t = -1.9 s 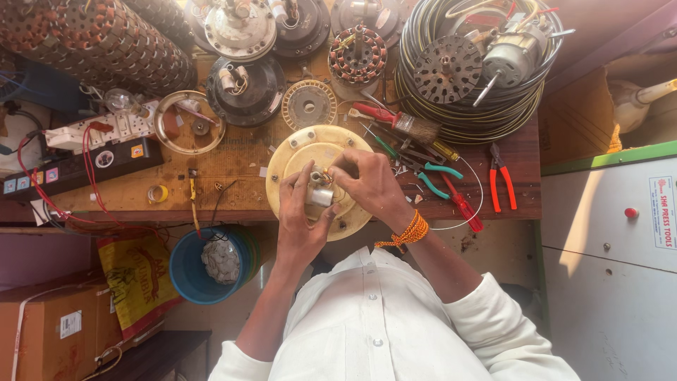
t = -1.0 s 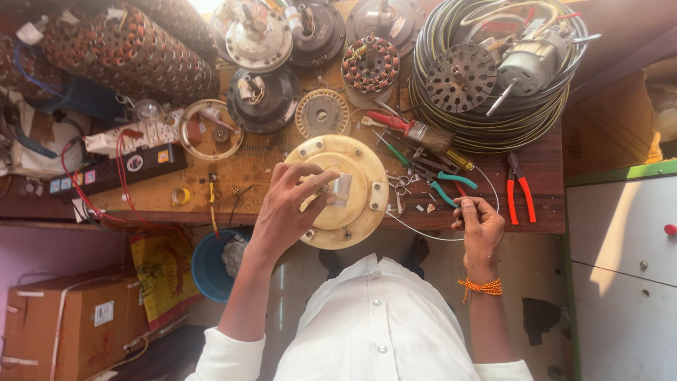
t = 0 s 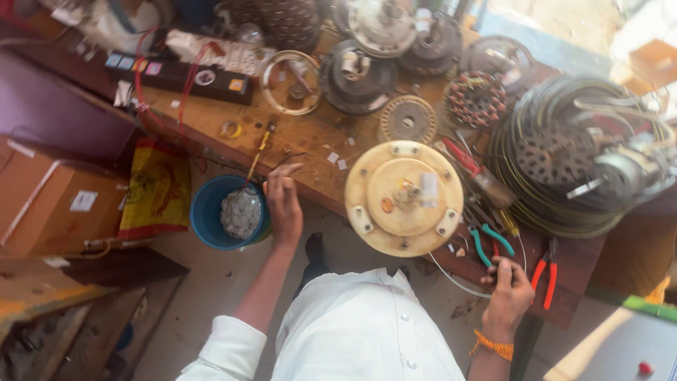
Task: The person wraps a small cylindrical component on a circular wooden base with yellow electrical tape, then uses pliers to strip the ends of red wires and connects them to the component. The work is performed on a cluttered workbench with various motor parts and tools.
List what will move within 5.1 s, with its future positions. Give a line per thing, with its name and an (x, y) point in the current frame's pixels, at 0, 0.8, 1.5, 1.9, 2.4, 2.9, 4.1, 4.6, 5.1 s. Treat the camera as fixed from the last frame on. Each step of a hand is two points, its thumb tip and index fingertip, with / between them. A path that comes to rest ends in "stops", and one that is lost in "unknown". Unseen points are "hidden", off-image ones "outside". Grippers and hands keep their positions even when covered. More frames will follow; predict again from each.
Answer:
pair of red test lead wires: (178, 132) (178, 132) (178, 132) (178, 132) (177, 173) (191, 199) (251, 284) (87, 208) outside
left hand: (289, 178)/(298, 168) (263, 264)/(265, 263) (205, 267)/(207, 261) (149, 292)/(150, 283) (185, 176)/(174, 163) (191, 202)/(191, 196) (125, 215)/(167, 210) (112, 231)/(143, 220) (278, 313)/(294, 300)
right hand: (506, 262)/(497, 260) (402, 237)/(402, 242) (342, 304)/(341, 303) (301, 352)/(299, 349) (289, 372)/(291, 370) outside (374, 351)/(362, 337) unknown

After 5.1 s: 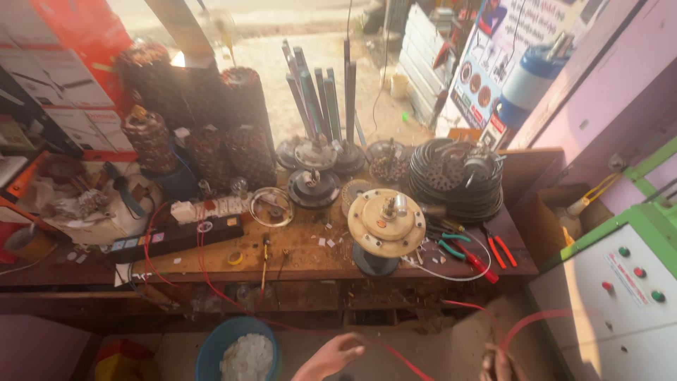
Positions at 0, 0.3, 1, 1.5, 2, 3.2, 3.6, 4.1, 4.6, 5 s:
pair of red test lead wires: (506, 341) (444, 288) (437, 261) (444, 257) (423, 240) (407, 251) (400, 255) (400, 249) stops
left hand: (369, 343)/(372, 338) (419, 300)/(431, 289) (424, 241)/(422, 235) (435, 241)/(439, 242) (419, 236)/(425, 233) (355, 241)/(363, 238) (357, 235)/(366, 245) (370, 238)/(372, 240) (381, 236)/(376, 221) (372, 236)/(373, 236)
right hand: (489, 340)/(474, 331) (449, 316)/(434, 319) (456, 288)/(448, 293) (460, 269)/(450, 276) (435, 246)/(432, 249) (411, 263)/(411, 261) (403, 265)/(404, 263) (404, 262)/(402, 263) (410, 260)/(407, 263) (405, 262)/(406, 262)

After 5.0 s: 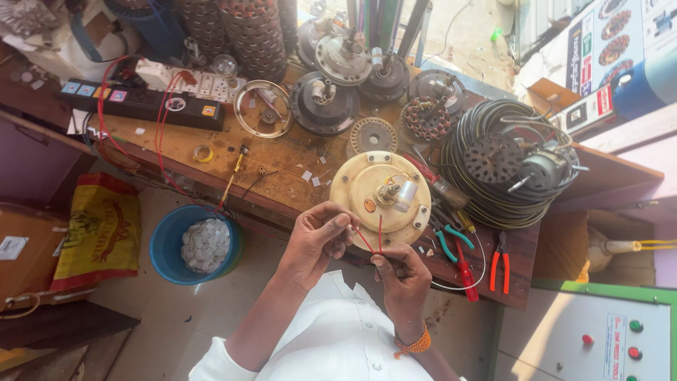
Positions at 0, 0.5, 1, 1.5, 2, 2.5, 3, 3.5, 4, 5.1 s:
cream round fan motor with capacitor: (380, 200) (380, 200) (380, 200) (380, 200) (380, 200) (380, 200) (380, 200) (380, 200) (403, 220) (399, 216)
pair of red test lead wires: (378, 251) (373, 251) (379, 250) (364, 253) (372, 260) (505, 293) (495, 310) (537, 342) (553, 358) (416, 259)
left hand: (343, 217)/(348, 214) (335, 220)/(342, 222) (338, 228)/(350, 201) (346, 227)/(355, 224) (355, 232)/(369, 237) (232, 117)/(222, 122) (225, 112)/(210, 115) (381, 212)/(394, 187) (409, 220)/(419, 204) (407, 255)/(413, 254)
right hand: (376, 257)/(378, 254) (378, 255)/(374, 254) (384, 255)/(379, 255) (371, 261)/(366, 259) (379, 266)/(375, 264) (527, 287)/(513, 281) (498, 318)/(493, 318) (534, 349)/(531, 349) (554, 364)/(550, 362) (417, 264)/(416, 265)

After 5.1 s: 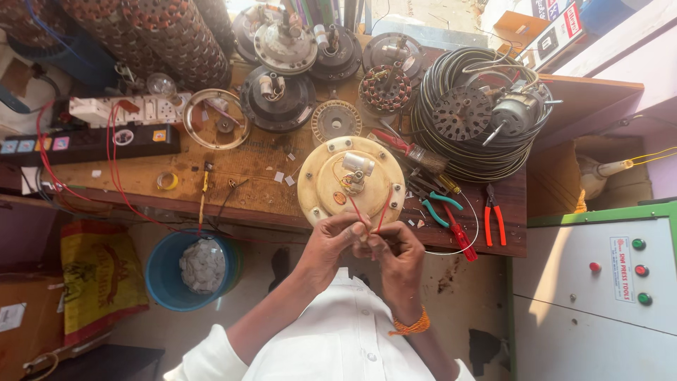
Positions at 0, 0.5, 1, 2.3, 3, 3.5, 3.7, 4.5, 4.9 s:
pair of red test lead wires: (372, 230) (396, 254) (401, 256) (384, 264) (383, 267) (380, 274) (380, 273) (435, 249) (395, 243)
left hand: (360, 228)/(368, 225) (346, 234)/(350, 222) (350, 219)/(353, 211) (350, 217)/(353, 209) (349, 217)/(351, 210) (350, 220)/(351, 213) (348, 220)/(350, 212) (396, 257)/(402, 259) (392, 244)/(399, 245)
right hand: (375, 234)/(375, 235) (441, 220)/(435, 218) (461, 224)/(453, 223) (404, 218)/(406, 205) (403, 219)/(399, 210) (399, 220)/(397, 212) (398, 218)/(395, 211) (454, 223)/(446, 211) (396, 253)/(384, 247)

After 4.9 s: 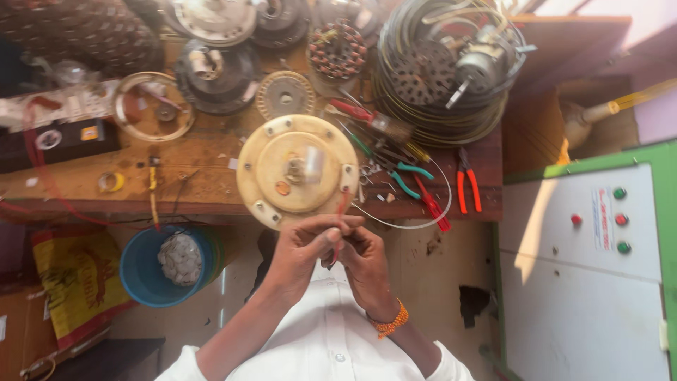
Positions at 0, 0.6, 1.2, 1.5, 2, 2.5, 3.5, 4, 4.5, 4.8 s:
pair of red test lead wires: (340, 228) (390, 240) (534, 329) (528, 298) (524, 272) (524, 264) (535, 189) (522, 186) (520, 189) (527, 190)
teal-handled pliers: (401, 174) (401, 174) (417, 183) (415, 187) (421, 168) (194, 175) (228, 177) (219, 181) (225, 181) (231, 182)
left hand: (333, 230)/(343, 229) (382, 235)/(388, 231) (415, 207)/(421, 164) (417, 210)/(423, 172) (449, 185)/(429, 152) (120, 135)/(153, 105) (167, 203)/(167, 171) (161, 212)/(155, 180) (169, 215)/(158, 183) (184, 202)/(166, 178)
right hand: (342, 238)/(332, 232) (403, 256)/(399, 252) (535, 333)/(530, 330) (528, 303)/(523, 303) (528, 276)/(525, 276) (529, 268)/(522, 266) (538, 193)/(534, 194) (526, 188)/(522, 188) (526, 193)/(521, 192) (530, 193)/(526, 193)

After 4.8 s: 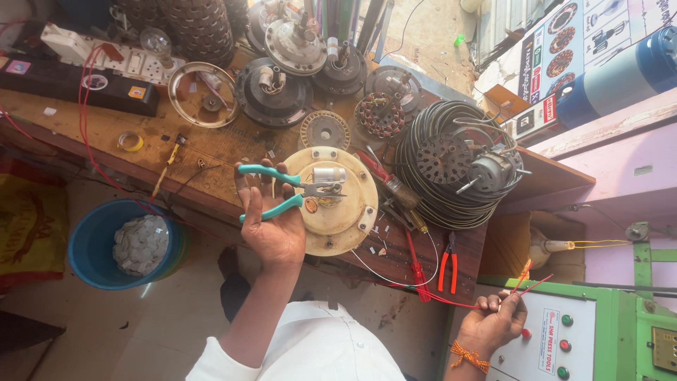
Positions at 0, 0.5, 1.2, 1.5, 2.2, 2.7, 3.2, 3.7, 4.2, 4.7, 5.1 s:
pair of red test lead wires: (515, 293) (515, 307) (502, 329) (497, 333) (495, 316) (514, 301) (481, 320) (353, 258) (344, 257) (334, 259) (333, 258)
teal-handled pliers: (293, 189) (290, 182) (286, 167) (287, 167) (296, 172) (297, 166) (309, 161) (301, 142) (299, 152) (301, 163) (298, 163)
left hand: (253, 190)/(237, 164) (245, 174)/(248, 148) (234, 151)/(250, 121) (238, 151)/(254, 125) (254, 154)/(256, 130) (255, 148)/(278, 116) (267, 112)/(309, 106) (253, 86)/(294, 74) (245, 90)/(293, 80) (249, 104)/(295, 94) (246, 106)/(295, 90)
right hand: (518, 297)/(514, 296) (517, 312)/(512, 309) (504, 335)/(501, 332) (500, 336)/(496, 335) (497, 320)/(493, 319) (519, 307)/(514, 306) (480, 319)/(476, 319) (358, 270)/(360, 269) (348, 266)/(350, 265) (340, 271)/(343, 271) (338, 269)/(340, 269)

